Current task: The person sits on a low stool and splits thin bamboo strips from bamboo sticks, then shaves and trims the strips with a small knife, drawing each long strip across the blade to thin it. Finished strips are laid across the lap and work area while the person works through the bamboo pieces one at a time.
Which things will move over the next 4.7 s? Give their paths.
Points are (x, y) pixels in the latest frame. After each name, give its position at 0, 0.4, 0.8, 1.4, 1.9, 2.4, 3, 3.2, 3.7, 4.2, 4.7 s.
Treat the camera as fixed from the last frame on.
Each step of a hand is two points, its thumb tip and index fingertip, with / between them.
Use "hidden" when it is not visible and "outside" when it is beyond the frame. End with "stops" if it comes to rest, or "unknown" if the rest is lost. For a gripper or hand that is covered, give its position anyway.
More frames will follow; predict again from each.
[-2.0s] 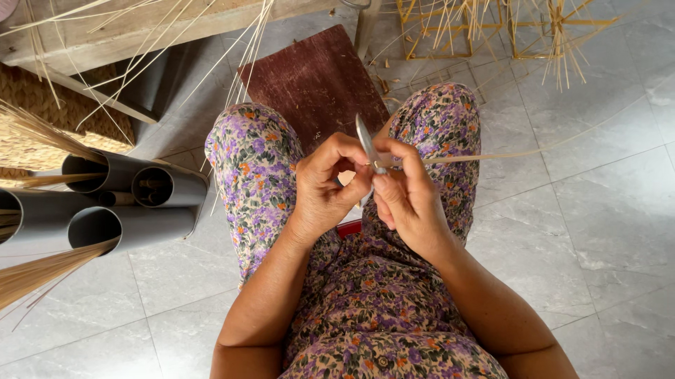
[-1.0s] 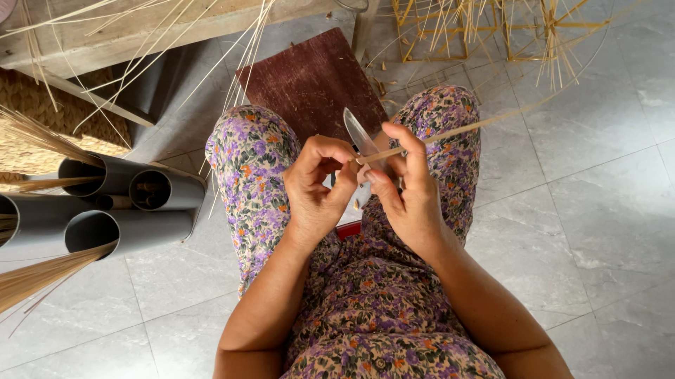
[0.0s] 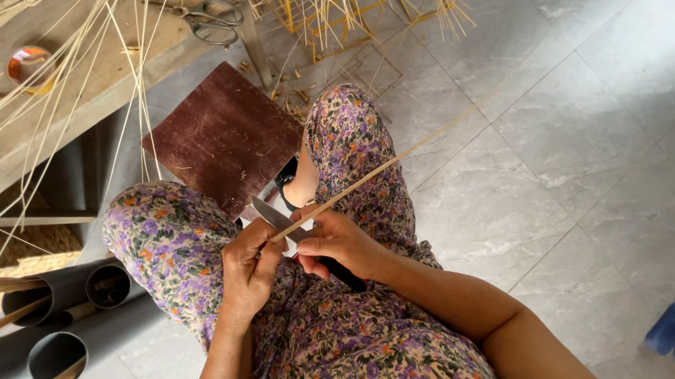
small knife with black handle: (306, 242) (323, 234) (326, 228) (334, 228) (330, 230) (334, 221) (333, 235) (336, 235) (326, 246) (337, 227) (334, 226)
long thin bamboo strip: (390, 162) (365, 135) (364, 130) (372, 120) (360, 123) (364, 130) (367, 128) (369, 133) (358, 136) stops
left hand: (275, 236)/(282, 242) (290, 242)/(294, 249) (298, 239)/(300, 248) (310, 231)/(311, 225) (305, 227)/(308, 216) (298, 240)/(302, 235) (305, 242)/(315, 241) (310, 237)/(321, 232) (293, 252)/(301, 237) (300, 251)/(304, 239) (304, 253)/(295, 236)
right hand: (302, 243)/(291, 224) (314, 235)/(309, 219) (321, 228)/(315, 212) (326, 224)/(322, 213) (323, 228)/(314, 212) (330, 216)/(324, 208) (326, 231)/(320, 223) (326, 231)/(319, 222) (318, 245)/(305, 222) (329, 221)/(323, 215) (326, 223)/(321, 216)

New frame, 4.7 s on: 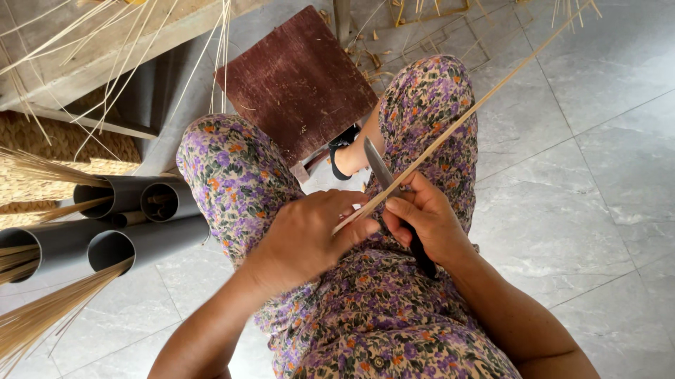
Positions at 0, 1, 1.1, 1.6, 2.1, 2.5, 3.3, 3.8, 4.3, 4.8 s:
small knife with black handle: (399, 206) (396, 207) (402, 209) (395, 230) (400, 230) (400, 233) (410, 218) (407, 227) (410, 217) (413, 210)
long thin bamboo strip: (458, 122) (486, 132) (482, 134) (451, 139) (456, 145) (451, 136) (446, 148) (455, 146) (438, 134) (441, 153)
left hand: (369, 226)/(360, 207) (348, 223)/(357, 201) (344, 221)/(362, 212) (365, 225)/(381, 228) (371, 227)/(381, 233) (360, 223)/(371, 217) (363, 234)/(371, 238) (381, 211)/(390, 220) (380, 217)/(385, 223) (362, 222)/(373, 239)
right hand: (391, 200)/(387, 192) (389, 205)/(386, 191) (394, 208)/(391, 196) (385, 224)/(379, 216) (394, 229)/(380, 200) (390, 228)/(380, 207) (403, 208)/(394, 199) (396, 222)/(388, 213) (403, 210)/(393, 183) (405, 204)/(399, 190)

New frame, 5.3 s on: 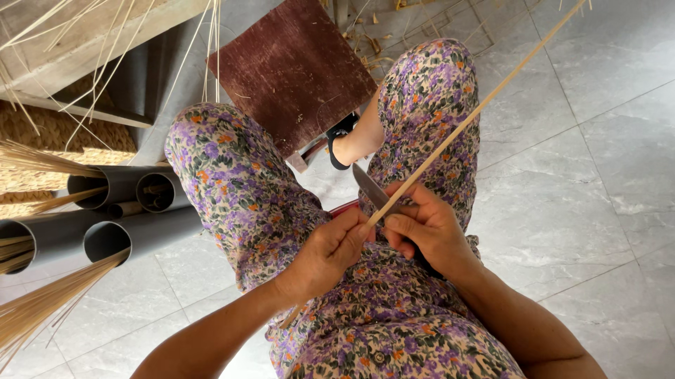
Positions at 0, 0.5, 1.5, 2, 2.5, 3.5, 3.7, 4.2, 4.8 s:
small knife with black handle: (397, 219) (403, 208) (409, 225) (402, 215) (409, 199) (399, 197) (517, 131) (402, 189) (460, 162)
long thin bamboo strip: (438, 153) (414, 164) (375, 160) (391, 160) (403, 169) (405, 161) (458, 170) (398, 167) (422, 170)
left hand: (368, 230)/(371, 242) (362, 221)/(382, 230) (340, 198)/(355, 212) (357, 212)/(368, 218) (364, 230)/(376, 236) (350, 243)/(363, 253) (335, 284)/(348, 288) (311, 268)/(318, 250) (312, 264)/(321, 248)
right hand: (392, 217)/(385, 196) (398, 204)/(387, 190) (402, 222)/(386, 184) (392, 214)/(385, 172) (399, 196)/(393, 158) (397, 189)/(388, 172) (497, 117)/(490, 99) (395, 184)/(383, 170) (452, 150)/(441, 136)

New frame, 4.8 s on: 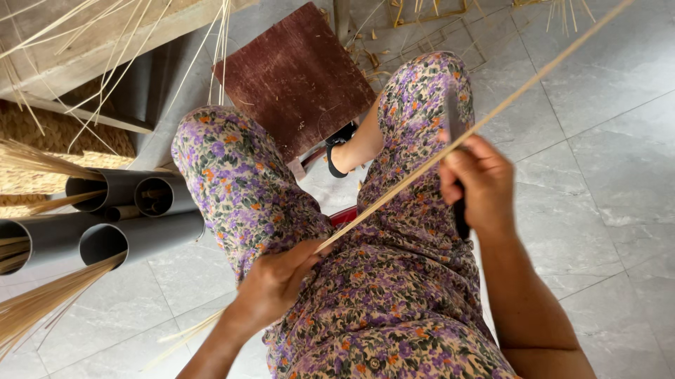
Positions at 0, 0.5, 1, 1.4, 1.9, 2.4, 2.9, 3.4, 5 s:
small knife with black handle: (458, 163) (422, 182) (469, 164) (509, 154) (434, 188) (543, 151) (445, 188) (569, 152) (566, 149)
long thin bamboo strip: (422, 171) (406, 176) (424, 175) (422, 190) (415, 181) (432, 193) (409, 191) (426, 208) (380, 195)
left hand: (315, 260)/(324, 244) (321, 261)/(324, 232) (342, 241)/(351, 225) (308, 272)/(319, 255) (362, 230)/(375, 215) (318, 272)/(331, 255) (367, 232)/(378, 219) (320, 278)/(333, 258) (317, 249)/(324, 235)
right hand: (450, 152)/(440, 139) (415, 175)/(405, 164) (458, 152)/(447, 141) (500, 146)/(490, 133) (432, 172)/(419, 164) (534, 137)/(526, 127) (444, 172)/(436, 168) (565, 134)/(559, 130) (573, 116)/(568, 99)

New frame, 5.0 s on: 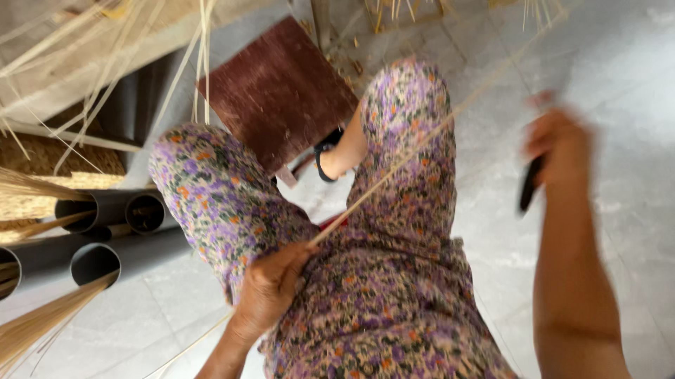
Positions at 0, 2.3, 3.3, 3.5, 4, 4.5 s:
small knife with black handle: (542, 142) (641, 156) (661, 162) outside (499, 164) (459, 118)
long thin bamboo strip: (364, 198) (360, 247) (414, 227) (444, 212) (409, 204) (377, 135)
thin split bamboo strip: hidden hidden (409, 175) (422, 178) (414, 213) (372, 184)
left hand: (305, 256)/(312, 242) (378, 243)/(389, 241) (341, 275)/(347, 258) (338, 264)/(352, 252) (355, 235)/(366, 217) (294, 222)/(304, 208)
right hand: (546, 110)/(540, 94) outside/(644, 103) outside outside (500, 142)/(472, 133) (446, 93)/(433, 77)

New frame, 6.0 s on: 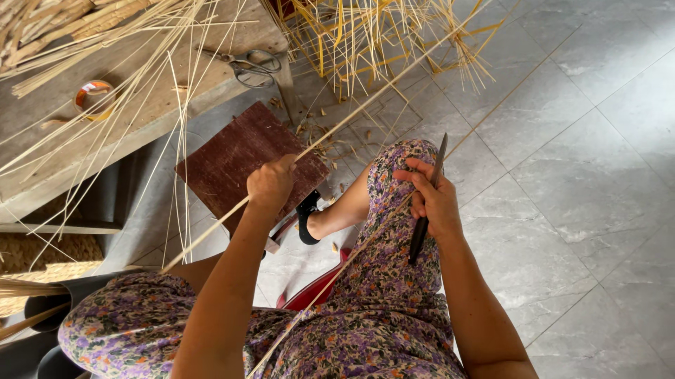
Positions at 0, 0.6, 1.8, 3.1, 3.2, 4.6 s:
small knife with black handle: (428, 198) (425, 197) (514, 230) (463, 195) (464, 193) (380, 166)
long thin bamboo strip: (327, 135) (310, 125) (256, 181) stops
thin split bamboo strip: (385, 222) (383, 223) (284, 304) (348, 303) (342, 298) (329, 175)
left hand: (294, 166)/(291, 164) (285, 154)/(277, 136) (226, 350)/(227, 340) outside outside (268, 207)/(274, 194)
right hand: (417, 174)/(409, 164) (413, 174)/(406, 164) (482, 202)/(471, 201) (468, 152)/(459, 169) (471, 151)/(463, 167) (358, 160)/(354, 152)

